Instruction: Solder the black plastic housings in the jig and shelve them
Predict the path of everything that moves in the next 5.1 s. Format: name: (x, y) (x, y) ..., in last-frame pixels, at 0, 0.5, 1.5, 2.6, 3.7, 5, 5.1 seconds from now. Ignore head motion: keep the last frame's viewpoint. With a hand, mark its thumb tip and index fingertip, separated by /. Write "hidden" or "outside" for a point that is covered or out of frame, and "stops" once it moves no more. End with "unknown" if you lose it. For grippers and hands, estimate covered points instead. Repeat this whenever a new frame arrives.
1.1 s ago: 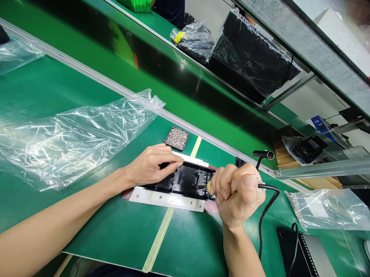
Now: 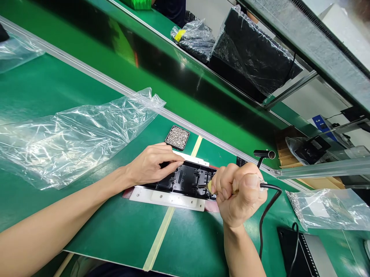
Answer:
yellow-handled soldering iron: (223, 186) (226, 186) (247, 186) (242, 185) (240, 186) (237, 186) (236, 185)
left hand: (179, 163)/(184, 163) (180, 164)/(185, 165) (276, 203)/(277, 191) (271, 197)/(261, 192) (263, 197)/(260, 193) (264, 200)/(259, 195) (265, 200)/(259, 195)
right hand: (247, 171)/(236, 191) (247, 171)/(235, 190) (245, 177)/(235, 195) (240, 175)/(234, 195) (237, 178)/(227, 196) (237, 177)/(232, 195) (237, 177)/(232, 194)

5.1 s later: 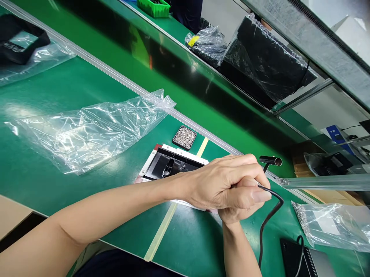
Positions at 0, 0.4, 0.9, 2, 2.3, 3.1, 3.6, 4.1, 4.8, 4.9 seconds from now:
yellow-handled soldering iron: (240, 185) (240, 185) (240, 185) (242, 188) (241, 190) (220, 188) stops
left hand: (268, 201)/(263, 197) (267, 199)/(263, 196) (269, 201)/(264, 197) (273, 205)/(266, 201) (255, 185)/(263, 169) (179, 164)/(176, 163) stops
right hand: (242, 177)/(236, 194) (242, 177)/(237, 196) (241, 178)/(237, 196) (245, 179)/(239, 197) (255, 181)/(237, 196) (258, 182)/(240, 196) (255, 181)/(240, 196) (255, 181)/(239, 198) stops

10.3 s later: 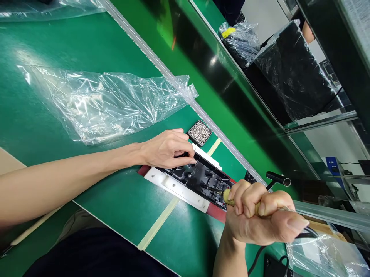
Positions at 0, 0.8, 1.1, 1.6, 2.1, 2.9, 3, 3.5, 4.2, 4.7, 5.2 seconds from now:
yellow-handled soldering iron: (239, 202) (243, 202) (246, 202) (247, 203) (246, 202) (246, 203) (246, 203) (246, 203) (246, 204) (267, 196) (270, 188)
right hand: (302, 214)/(264, 219) (300, 212)/(263, 218) (297, 211)/(263, 217) (297, 211)/(263, 216) (297, 211)/(264, 216) (296, 210)/(264, 216) (295, 209)/(264, 216) (297, 211)/(264, 216) (290, 208)/(265, 218) (351, 206)/(308, 206) (343, 190)/(309, 194)

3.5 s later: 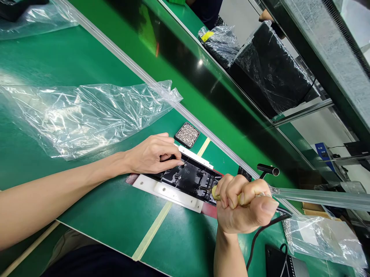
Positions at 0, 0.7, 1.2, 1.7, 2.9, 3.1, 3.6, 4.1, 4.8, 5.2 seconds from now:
yellow-handled soldering iron: (227, 195) (227, 196) (250, 187) (254, 179) (231, 175) (229, 175) (228, 174) (232, 173) (234, 173) (235, 173)
right hand: (268, 195)/(246, 206) (264, 193)/(246, 206) (319, 184)/(284, 190) (315, 171)/(287, 179) (289, 169)/(255, 179) (285, 168)/(252, 178) (272, 162)/(250, 178) (275, 161)/(251, 176) (273, 160)/(250, 176) (270, 161)/(250, 177)

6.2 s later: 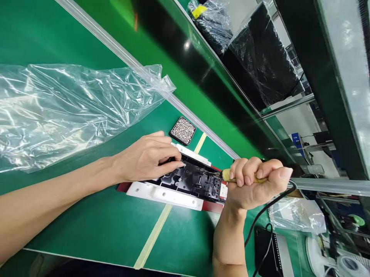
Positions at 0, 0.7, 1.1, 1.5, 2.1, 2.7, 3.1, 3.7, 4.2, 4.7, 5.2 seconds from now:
yellow-handled soldering iron: (234, 176) (233, 176) (235, 177) (234, 176) (236, 175) (246, 178) (250, 180) (246, 178) stops

